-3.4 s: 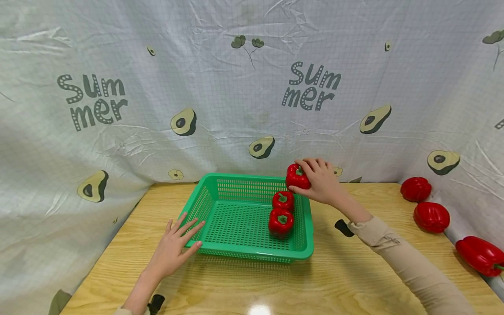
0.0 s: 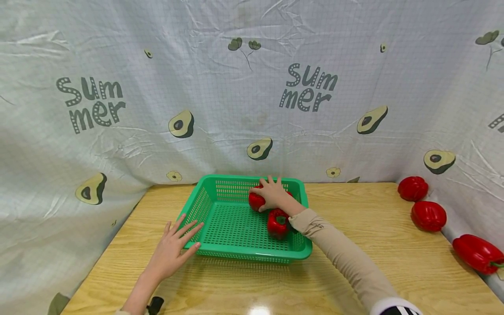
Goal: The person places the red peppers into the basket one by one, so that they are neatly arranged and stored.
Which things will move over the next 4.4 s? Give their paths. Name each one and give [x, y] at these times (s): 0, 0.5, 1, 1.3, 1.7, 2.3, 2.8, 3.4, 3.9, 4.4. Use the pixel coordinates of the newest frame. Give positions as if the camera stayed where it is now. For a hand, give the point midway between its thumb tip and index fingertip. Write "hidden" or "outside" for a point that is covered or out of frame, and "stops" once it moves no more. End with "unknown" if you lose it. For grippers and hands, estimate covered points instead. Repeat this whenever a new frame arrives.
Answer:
right hand: [250, 201] [250, 201] [251, 198] [251, 194] [256, 194] [276, 200] [304, 210] [346, 217] [381, 220] [416, 227]

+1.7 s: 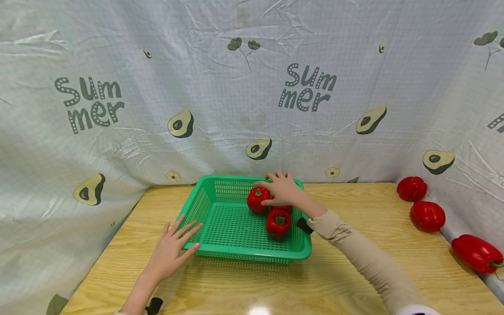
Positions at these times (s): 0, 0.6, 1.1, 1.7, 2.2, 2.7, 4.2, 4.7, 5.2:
red bell pepper: [476, 254] [476, 254] [476, 254] [476, 254] [476, 254] [476, 254] [475, 251] [467, 246] [459, 241]
right hand: [254, 194] [275, 200] [303, 210] [345, 217] [380, 220] [414, 227] [454, 246] unknown

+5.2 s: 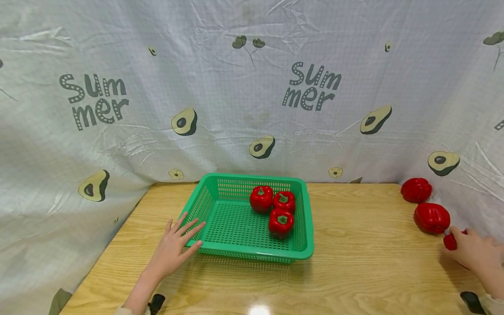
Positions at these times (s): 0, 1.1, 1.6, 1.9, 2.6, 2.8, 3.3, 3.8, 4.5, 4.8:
red bell pepper: [464, 245] [408, 224] [367, 214] [351, 209] [326, 206] [318, 205] [312, 209] [301, 205] [279, 199] [265, 199]
right hand: [446, 244] [391, 219] [356, 213] [339, 207] [320, 211] [313, 210] [301, 212] [293, 207] [268, 199] [256, 198]

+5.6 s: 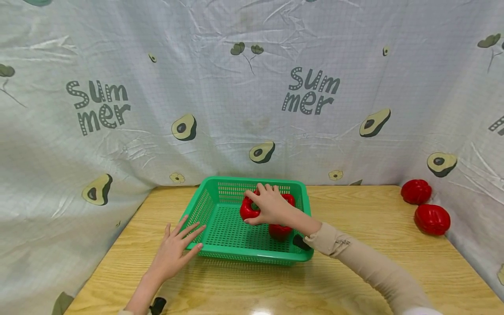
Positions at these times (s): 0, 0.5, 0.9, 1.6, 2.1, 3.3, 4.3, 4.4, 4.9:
red bell pepper: [253, 208] [258, 211] [258, 213] [259, 219] stops
right hand: [242, 209] [247, 210] [247, 210] [248, 220] [248, 220] [248, 225] [251, 219] [252, 218] [266, 217]

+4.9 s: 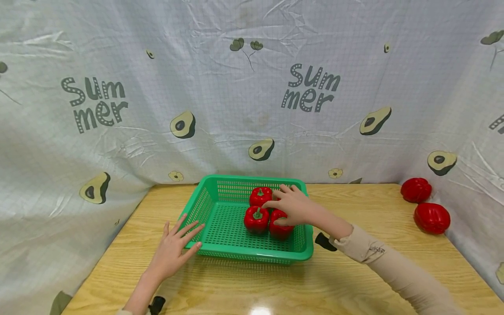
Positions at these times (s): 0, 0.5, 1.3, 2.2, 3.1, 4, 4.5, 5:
right hand: [265, 216] [285, 222] [319, 225] [368, 217] [405, 209] [421, 209] [423, 212] [419, 214]

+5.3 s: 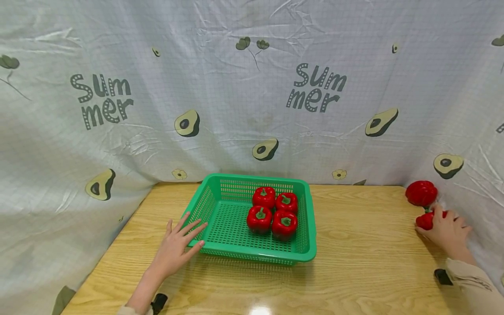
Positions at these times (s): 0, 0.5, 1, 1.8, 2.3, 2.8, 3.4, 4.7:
red bell pepper: [432, 224] [431, 224] [421, 226] [390, 214] [370, 212] [351, 209] [334, 206] [279, 199]
right hand: [422, 219] [419, 220] [412, 220] [383, 213] [363, 211] [344, 208] [325, 205] [269, 199]

